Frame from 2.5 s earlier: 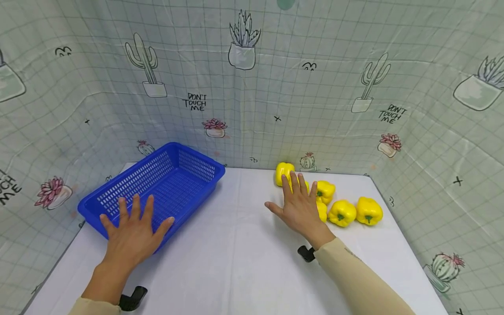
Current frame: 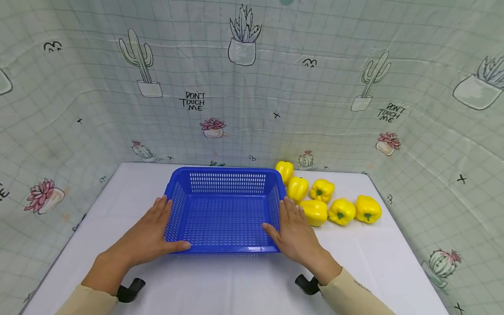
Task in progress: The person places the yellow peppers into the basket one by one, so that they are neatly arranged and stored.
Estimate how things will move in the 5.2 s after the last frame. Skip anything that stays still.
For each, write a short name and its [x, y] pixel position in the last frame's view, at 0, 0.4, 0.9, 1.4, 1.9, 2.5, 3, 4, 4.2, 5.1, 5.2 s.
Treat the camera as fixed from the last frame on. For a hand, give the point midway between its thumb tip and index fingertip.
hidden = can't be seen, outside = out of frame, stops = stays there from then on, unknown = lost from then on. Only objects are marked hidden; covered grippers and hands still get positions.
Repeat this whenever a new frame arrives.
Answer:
yellow bell pepper: [313, 212] [313, 212] [313, 212] [313, 212] [313, 212] [310, 206] [314, 210] [315, 209] [313, 207] [305, 188] [301, 184]
right hand: [275, 211] [275, 211] [276, 212] [281, 208] [318, 200] [309, 207] [312, 209] [315, 210] [314, 208] [307, 189] [303, 185]

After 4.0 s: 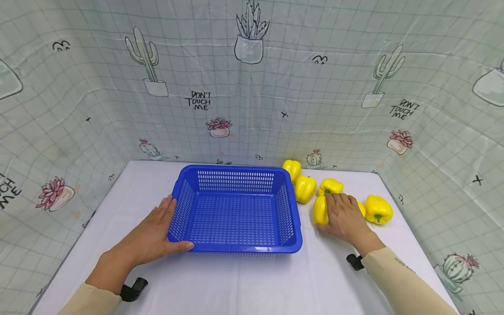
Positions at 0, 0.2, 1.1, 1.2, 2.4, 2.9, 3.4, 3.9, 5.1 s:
yellow bell pepper: [322, 211] [321, 209] [313, 189] [309, 185] [216, 187] [204, 195] stops
right hand: [322, 210] [321, 208] [314, 189] [311, 185] [220, 188] [209, 195] [204, 197] [203, 197] [238, 180]

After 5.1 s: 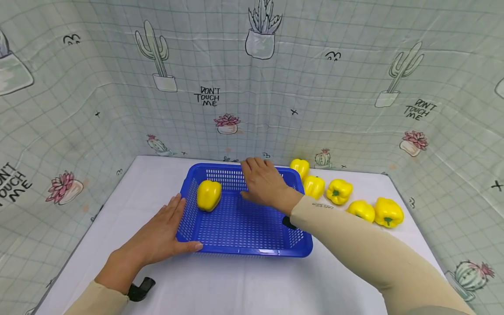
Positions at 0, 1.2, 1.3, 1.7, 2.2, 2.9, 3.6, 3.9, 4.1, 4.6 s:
yellow bell pepper: [313, 187] [313, 187] [313, 187] [311, 188] [313, 190] [315, 187] [316, 180] [311, 174] [300, 169] [251, 169]
right hand: [245, 179] [310, 184] [309, 185] [311, 190] [316, 189] [318, 190] [318, 180] [313, 175] [302, 171] [255, 171]

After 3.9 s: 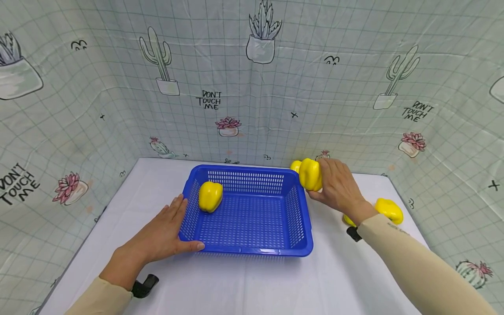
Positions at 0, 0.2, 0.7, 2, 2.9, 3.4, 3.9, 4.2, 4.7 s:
yellow bell pepper: [311, 175] [300, 170] [252, 170] [238, 197] stops
right hand: [313, 176] [302, 172] [256, 172] [242, 198] [240, 199] [242, 200] [241, 200] [243, 195] [266, 177]

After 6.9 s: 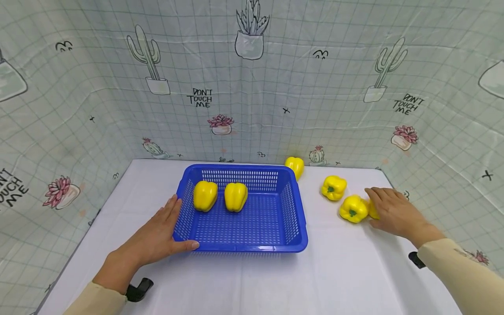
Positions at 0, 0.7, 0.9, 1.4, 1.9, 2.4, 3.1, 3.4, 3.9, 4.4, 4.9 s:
yellow bell pepper: [354, 209] [346, 208] [343, 209] [343, 214] [342, 215] [337, 200] [302, 174] [277, 176] [269, 185] [265, 193] [266, 197]
right hand: [367, 206] [350, 209] [347, 210] [347, 213] [342, 212] [337, 201] [302, 177] [279, 177] [270, 186] [267, 194] [267, 199]

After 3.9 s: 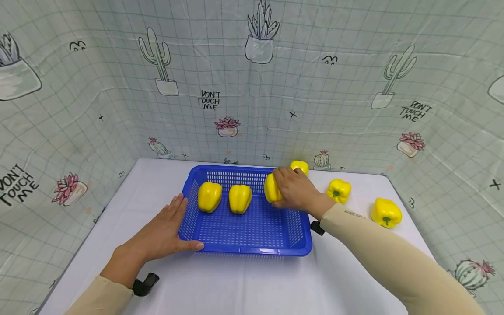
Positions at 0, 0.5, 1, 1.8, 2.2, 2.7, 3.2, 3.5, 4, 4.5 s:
yellow bell pepper: [274, 188] [270, 196] [271, 200] stops
right hand: [274, 189] [272, 197] [271, 201] [271, 201] [269, 198] [293, 180] [334, 186] [340, 191] [338, 188] [336, 197]

